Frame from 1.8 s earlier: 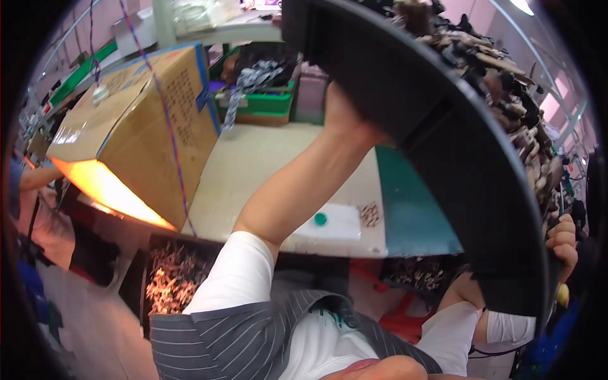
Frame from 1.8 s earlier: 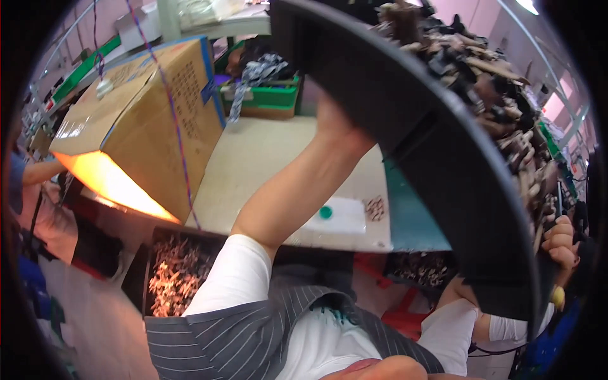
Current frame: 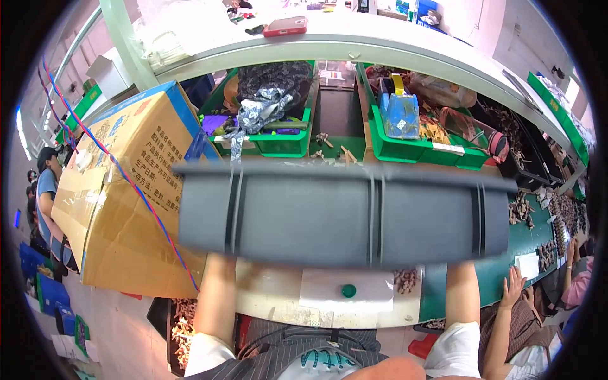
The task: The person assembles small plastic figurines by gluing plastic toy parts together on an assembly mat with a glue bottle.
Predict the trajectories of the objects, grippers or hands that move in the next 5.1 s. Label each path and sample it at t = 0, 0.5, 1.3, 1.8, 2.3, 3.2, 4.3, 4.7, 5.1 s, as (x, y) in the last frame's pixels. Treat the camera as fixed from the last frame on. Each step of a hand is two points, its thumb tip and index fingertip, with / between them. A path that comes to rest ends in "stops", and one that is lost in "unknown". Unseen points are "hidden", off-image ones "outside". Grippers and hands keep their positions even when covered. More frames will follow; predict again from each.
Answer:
black plastic tray: (344, 215) (353, 179) (346, 165) (336, 158) (343, 148) (293, 147) (320, 151) (337, 172) (401, 158)
heap of plastic figurines: hidden hidden (295, 220) (299, 216) (317, 198) (287, 199) (308, 197) (309, 207) (339, 189)
left hand: (240, 182)/(245, 161) (200, 168)/(213, 164) (202, 130)/(217, 133) (201, 125)/(214, 129) (181, 82)/(194, 86) (107, 54)/(114, 60) (164, 41)/(172, 54) (217, 33)/(225, 53) outside/(203, 1)
right hand: (487, 186)/(455, 191) (506, 184)/(484, 191) (491, 134)/(471, 138) (480, 132)/(457, 134) (475, 119)/(453, 118) (443, 120)/(415, 115) (456, 125)/(435, 115) (469, 143)/(449, 130) (514, 133)/(498, 116)

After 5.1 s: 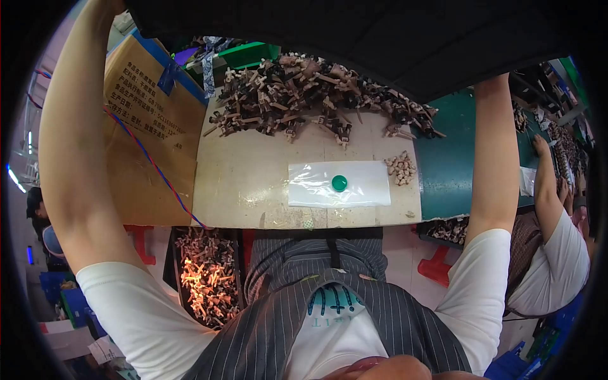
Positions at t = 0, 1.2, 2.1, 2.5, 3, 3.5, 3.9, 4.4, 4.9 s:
brown plastic figurine: hidden hidden hidden hidden (234, 197) (264, 218) (274, 216) (276, 214) (307, 211)
small beige toy part: hidden hidden hidden hidden hidden hidden (398, 187) (395, 194) (358, 196)

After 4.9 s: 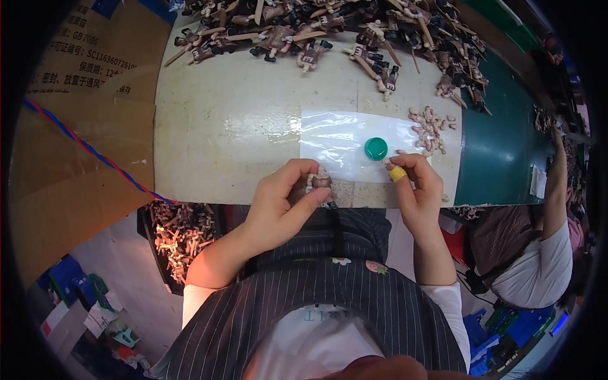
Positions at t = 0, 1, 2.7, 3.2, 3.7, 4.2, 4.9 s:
brown plastic figurine: (321, 184) (324, 184) (344, 226) (330, 244) (333, 244) (339, 249) (334, 240)
small beige toy part: (389, 166) (381, 154) (353, 226) (337, 243) (331, 253) (339, 258) (332, 247)
left hand: (322, 193)/(317, 173) (326, 194)/(321, 173) (338, 231)/(348, 210) (328, 241)/(329, 234) (323, 250)/(328, 242) (328, 259)/(335, 248) (321, 247)/(329, 237)
right hand: (395, 169)/(393, 161) (392, 166)/(389, 156) (357, 232)/(359, 227) (340, 244)/(342, 244) (335, 251)/(319, 227) (342, 252)/(323, 237) (337, 241)/(317, 228)

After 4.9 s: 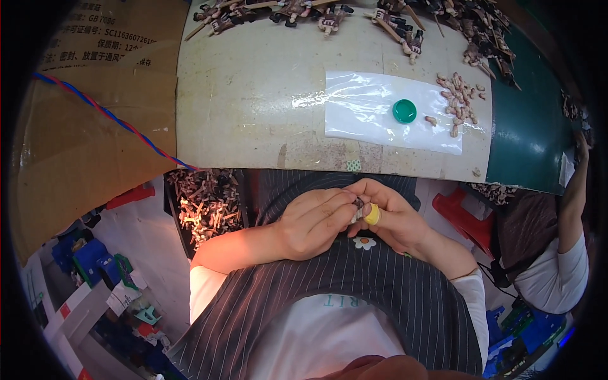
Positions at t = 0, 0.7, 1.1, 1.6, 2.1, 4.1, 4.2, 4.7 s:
brown plastic figurine: (359, 209) (190, 215) hidden hidden hidden hidden hidden hidden
brown plastic figurine: (333, 19) (333, 19) (333, 19) (320, 36) (325, 161) (366, 192) (366, 192) (376, 207)
small beige toy part: hidden (452, 129) (457, 125) (426, 128) (409, 119) (375, 193) (373, 192) (379, 214)
left hand: (345, 217)/(354, 204) (195, 220)/(188, 212) (308, 94)/(314, 67) (303, 39)/(308, 18) (316, 140)/(334, 134) (361, 198)/(367, 179) (358, 198)/(365, 180) (356, 209)/(369, 202)
right hand: (363, 209)/(342, 197) (471, 146)/(464, 131) (468, 145)/(464, 130) (435, 136)/(432, 127) (426, 134)/(417, 119) (379, 199)/(381, 191) (378, 199)/(380, 191) (386, 209)/(391, 190)

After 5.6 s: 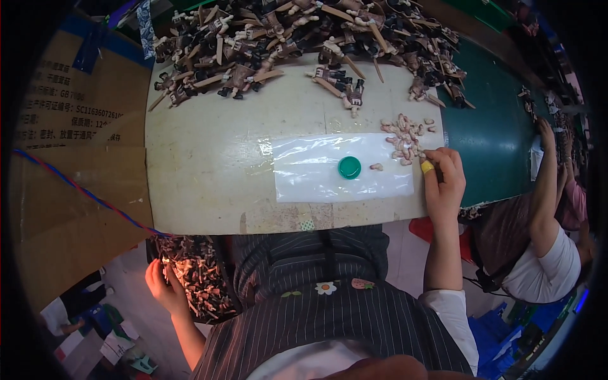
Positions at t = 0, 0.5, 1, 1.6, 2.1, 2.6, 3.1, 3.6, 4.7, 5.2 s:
brown plastic figurine: (353, 96) (320, 130) (275, 179) (320, 219) (329, 230) (328, 236) (259, 250) (166, 272) hidden hidden
brown plastic figurine: hidden hidden hidden hidden hidden hidden hidden hidden (235, 167) (274, 202)
small beige toy part: (422, 155) (375, 178) (351, 171) (341, 212) (338, 227) (334, 234) (268, 249) hidden hidden hidden
small beige toy part: hidden hidden hidden hidden hidden (428, 128) (428, 128) (427, 126) (358, 173) (351, 169)
left hand: (166, 266)/(157, 260) (340, 105)/(360, 96) (262, 172)/(285, 156) (314, 229)/(319, 199) (323, 238)/(330, 212) (319, 241)/(325, 219) (256, 255)/(258, 236) (165, 271)/(156, 265) (225, 164)/(225, 144) (269, 208)/(268, 182)
right hand: (433, 164)/(431, 153) (390, 187)/(384, 179) (367, 184)/(359, 172) (358, 219)/(350, 207) (355, 237)/(345, 226) (342, 242)/(340, 233) (381, 211)/(379, 199) (434, 134)/(439, 131) (375, 180)/(368, 174) (366, 177)/(364, 172)

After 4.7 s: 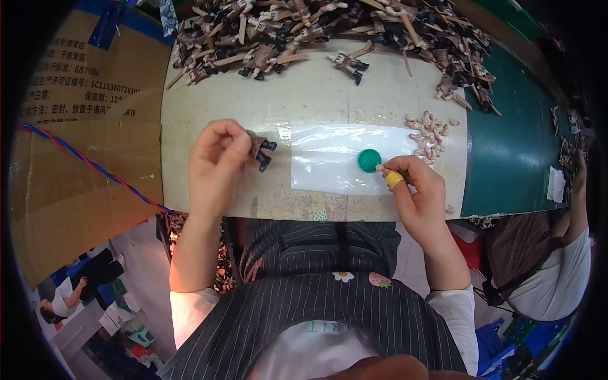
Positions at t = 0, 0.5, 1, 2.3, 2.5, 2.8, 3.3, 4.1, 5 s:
brown plastic figurine: (254, 148) (291, 189) (338, 211) (340, 248) (322, 246) (176, 250) hidden hidden hidden
brown plastic figurine: (351, 65) (351, 65) (351, 65) (351, 65) (351, 65) (351, 65) (351, 65) (282, 172) (344, 206)
small beige toy part: (380, 168) (373, 163) (358, 211) (346, 249) (331, 248) hidden hidden hidden hidden
small beige toy part: (454, 122) (454, 122) (454, 122) (454, 122) (454, 122) (454, 122) (453, 123) (377, 165) (364, 204)
left hand: (243, 145)/(245, 124) (285, 194)/(286, 167) (332, 220)/(338, 194) (335, 250)/(337, 235) (317, 251)/(320, 237) (179, 253)/(175, 243) (222, 213)/(221, 197) (283, 183)/(279, 155) (342, 216)/(346, 190)
right hand: (396, 177)/(390, 171) (388, 174)/(386, 167) (374, 217)/(370, 204) (354, 247)/(352, 243) (356, 247)/(352, 242) (464, 160)/(464, 150) (464, 133)/(459, 121) (398, 176)/(388, 166) (380, 210)/(377, 202)

